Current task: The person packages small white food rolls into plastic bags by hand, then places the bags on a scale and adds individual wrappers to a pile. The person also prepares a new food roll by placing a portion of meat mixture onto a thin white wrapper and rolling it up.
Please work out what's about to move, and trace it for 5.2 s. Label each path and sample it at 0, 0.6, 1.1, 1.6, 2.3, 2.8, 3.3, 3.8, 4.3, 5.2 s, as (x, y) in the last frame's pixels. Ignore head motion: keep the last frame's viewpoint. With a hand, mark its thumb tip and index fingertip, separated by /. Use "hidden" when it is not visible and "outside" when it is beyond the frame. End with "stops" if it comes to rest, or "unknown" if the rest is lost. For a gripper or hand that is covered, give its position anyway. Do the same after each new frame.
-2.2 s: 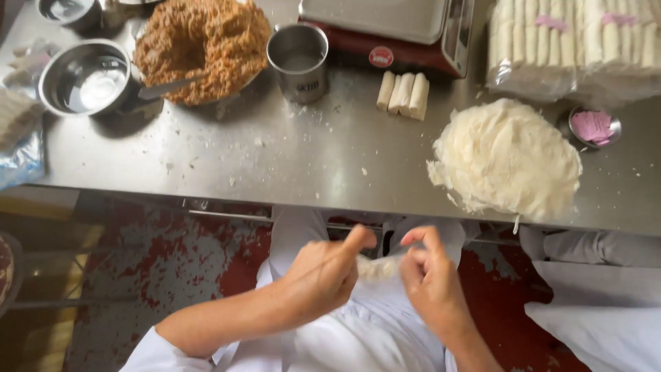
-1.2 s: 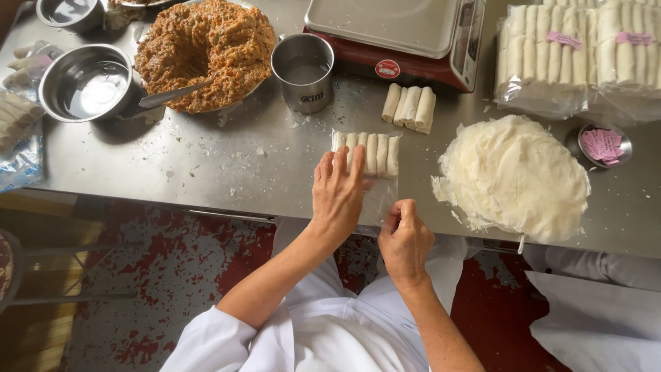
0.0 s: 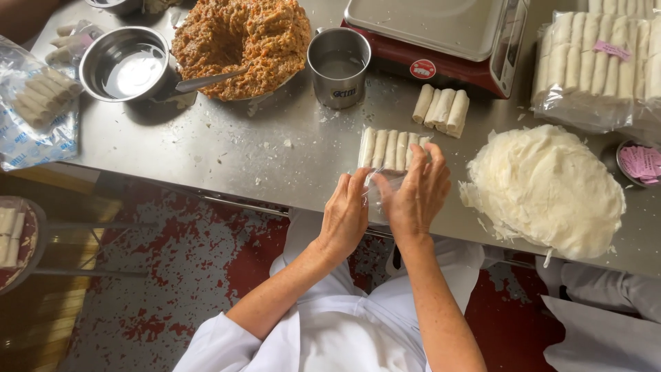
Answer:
left hand: (360, 194)/(369, 168) (377, 196)/(378, 135) (362, 126)/(356, 106) (358, 157)/(348, 132) (352, 209)/(367, 200) (391, 201)/(391, 178) (387, 199)/(388, 175) (399, 201)/(409, 177) stops
right hand: (378, 176)/(411, 146) (379, 173)/(413, 139) (374, 173)/(411, 138) (382, 165)/(393, 168) (412, 202)/(415, 208) (415, 221)/(417, 229) (411, 226)/(415, 233) (410, 223)/(413, 232) (405, 226)/(409, 237) (407, 228)/(408, 241)

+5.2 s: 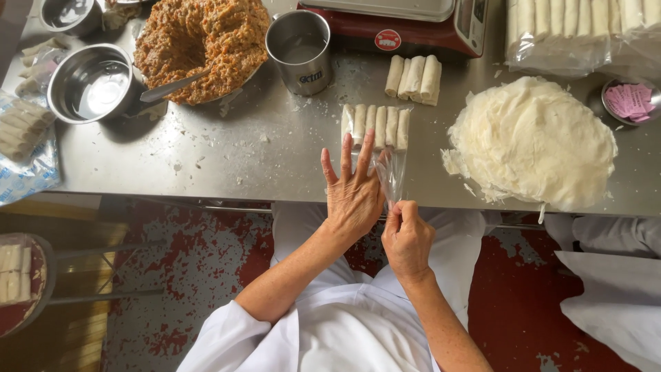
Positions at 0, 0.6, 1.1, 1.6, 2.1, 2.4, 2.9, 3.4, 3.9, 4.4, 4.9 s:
clear plastic bag of rolls: (375, 147) (375, 146) (374, 146) (372, 145) (372, 148) (375, 148) (373, 184) (375, 145) stops
small white food roll: (415, 74) (415, 74) (415, 74) (415, 74) (415, 74) (415, 74) (415, 74) (415, 74) (413, 75) (455, 139) (466, 130)
small white food roll: (431, 76) (431, 76) (431, 76) (431, 76) (431, 76) (431, 76) (431, 76) (431, 76) (431, 76) (434, 75) (440, 96)
left hand: (384, 179)/(389, 150) (375, 189)/(369, 164) (371, 196)/(371, 182) (370, 196)/(372, 171) (362, 208)/(353, 211) (348, 191)/(346, 180) (334, 169)/(346, 154) (399, 91)/(399, 87) (402, 64)/(404, 68) (450, 69)/(442, 68) (446, 93)/(436, 77)
right hand: (394, 204)/(396, 216) (397, 206)/(400, 217) (384, 181)/(405, 181) (406, 182)/(402, 183) (399, 200)/(406, 185) (404, 190)/(406, 181) (426, 168)/(417, 159) (408, 219)/(419, 183) (432, 234)/(434, 211) (466, 127)/(451, 119) (471, 126)/(477, 112)

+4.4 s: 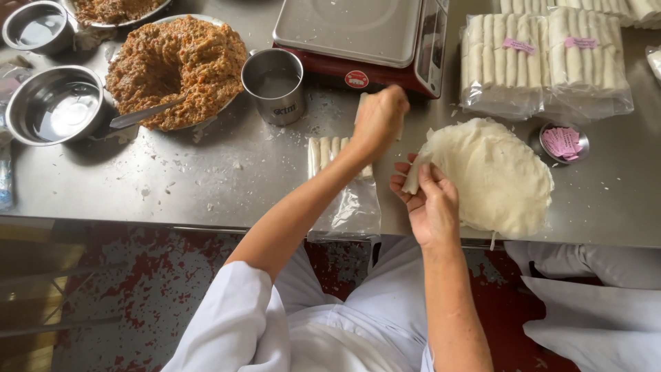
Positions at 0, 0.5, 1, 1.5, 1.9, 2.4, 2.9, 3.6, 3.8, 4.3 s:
small white food roll: (415, 175) (426, 166) (413, 154) (432, 194) (439, 188) (435, 185) (440, 193) (438, 180) (443, 183) (451, 182)
small white food roll: (397, 116) (401, 136) (403, 149) (419, 184) (426, 180) (423, 177) (429, 186) (425, 174) (432, 178) (440, 177)
small white food roll: (362, 105) (362, 105) (362, 105) (360, 106) (371, 118) (414, 173) (418, 180) (416, 168) (423, 173) (432, 171)
small white food roll: (371, 115) (371, 115) (371, 115) (371, 115) (371, 115) (371, 115) (370, 114) (408, 155) (410, 166) (420, 164)
left hand: (410, 111)/(404, 110) (406, 134)/(397, 119) (413, 170)/(402, 153) (365, 115)/(355, 111) (369, 119)/(363, 108) (410, 178)/(414, 170) (370, 111)/(363, 107) (403, 171)/(404, 168) (386, 137)/(392, 136) (387, 124)/(381, 111)
right hand: (424, 166)/(411, 158) (429, 163)/(434, 151) (435, 160)/(418, 142) (433, 164)/(410, 150) (428, 167)/(412, 147) (413, 163)/(405, 146) (417, 170)/(410, 149) (403, 160)/(412, 148) (403, 163)/(411, 150) (416, 160)/(418, 146)

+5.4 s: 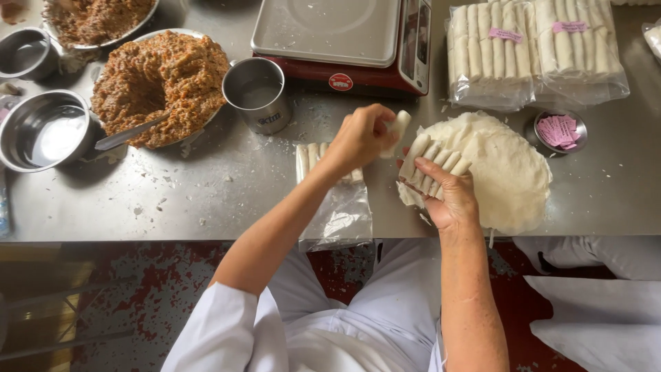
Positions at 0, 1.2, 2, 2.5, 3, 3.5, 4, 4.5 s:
clear plastic bag of rolls: (335, 193) (335, 193) (326, 200) (331, 195) (336, 200) (333, 202) (331, 203) (324, 176)
small white food roll: (452, 179) (372, 317) (360, 274) (377, 255) (379, 241) (368, 223) hidden hidden
small white food roll: (443, 174) (362, 322) (352, 282) (369, 259) (371, 245) (359, 227) hidden hidden
small white food roll: (434, 170) (352, 329) (344, 291) (361, 263) (363, 250) (351, 231) hidden hidden
small white food roll: (423, 165) (341, 339) (336, 302) (350, 269) (353, 255) (341, 237) hidden hidden
small white food roll: (413, 158) (328, 348) (326, 313) (338, 276) (342, 261) (331, 243) hidden hidden
small white food roll: (396, 133) (314, 357) (318, 324) (328, 282) (333, 267) (320, 246) hidden hidden
left hand: (394, 138)/(391, 124) (360, 286)/(350, 291) (315, 244)/(307, 241) (309, 251)/(315, 248) (319, 267)/(327, 259) (325, 274)/(333, 262) (325, 276)/(331, 271) (322, 217)/(309, 194)
right hand: (412, 160)/(426, 154) (337, 343)/(355, 289) (332, 320)/(361, 263) (343, 281)/(384, 248) (350, 269)/(389, 237) (354, 246)/(372, 221) (331, 223)/(355, 201) (327, 204)/(351, 176)

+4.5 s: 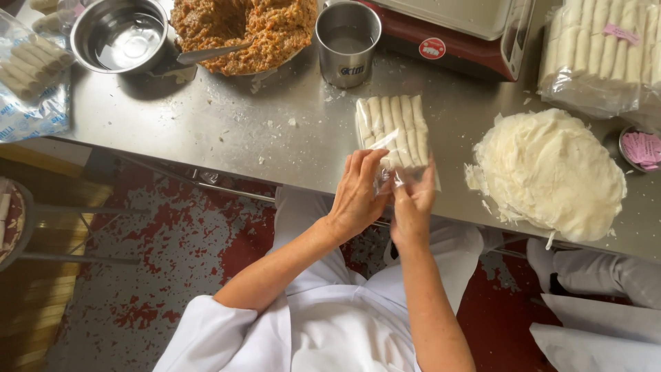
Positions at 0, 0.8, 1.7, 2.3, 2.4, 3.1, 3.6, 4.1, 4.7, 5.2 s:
clear plastic bag of rolls: (396, 142) (393, 139) (393, 137) (394, 136) (394, 136) (395, 133) (397, 134) (394, 135) (395, 130) (417, 113)
left hand: (388, 181)/(387, 153) (399, 165)/(405, 136) (390, 182)/(405, 174) (398, 168)/(404, 169) (385, 181)/(393, 184) (377, 178)/(384, 175) (391, 159)/(393, 129) (368, 183)/(373, 181) (370, 184)/(373, 183) (399, 61)/(409, 78)
right hand: (400, 168)/(429, 146) (419, 186)/(417, 194) (407, 182)/(434, 145) (416, 185)/(419, 197) (406, 182)/(426, 180) (384, 169)/(416, 142) (386, 166)/(424, 142) (375, 174)/(418, 135) (371, 172)/(408, 131) (479, 167)/(498, 156)

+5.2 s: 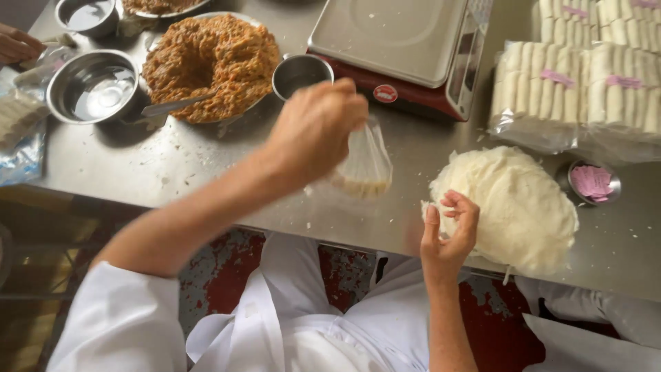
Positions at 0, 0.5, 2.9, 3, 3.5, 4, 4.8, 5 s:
clear plastic bag of rolls: (359, 160) hidden (564, 72) (556, 78) stops
thin white wrapper: (506, 208) (506, 208) (506, 208) (506, 208) (503, 205) (508, 211) (440, 133) (393, 154)
right hand: (431, 206)/(447, 195) (437, 217)/(431, 218) (534, 220)/(548, 216) (531, 228)/(553, 219) (573, 260)/(565, 271) (553, 242)/(551, 242) (485, 128)/(489, 131) (443, 130)/(445, 134)

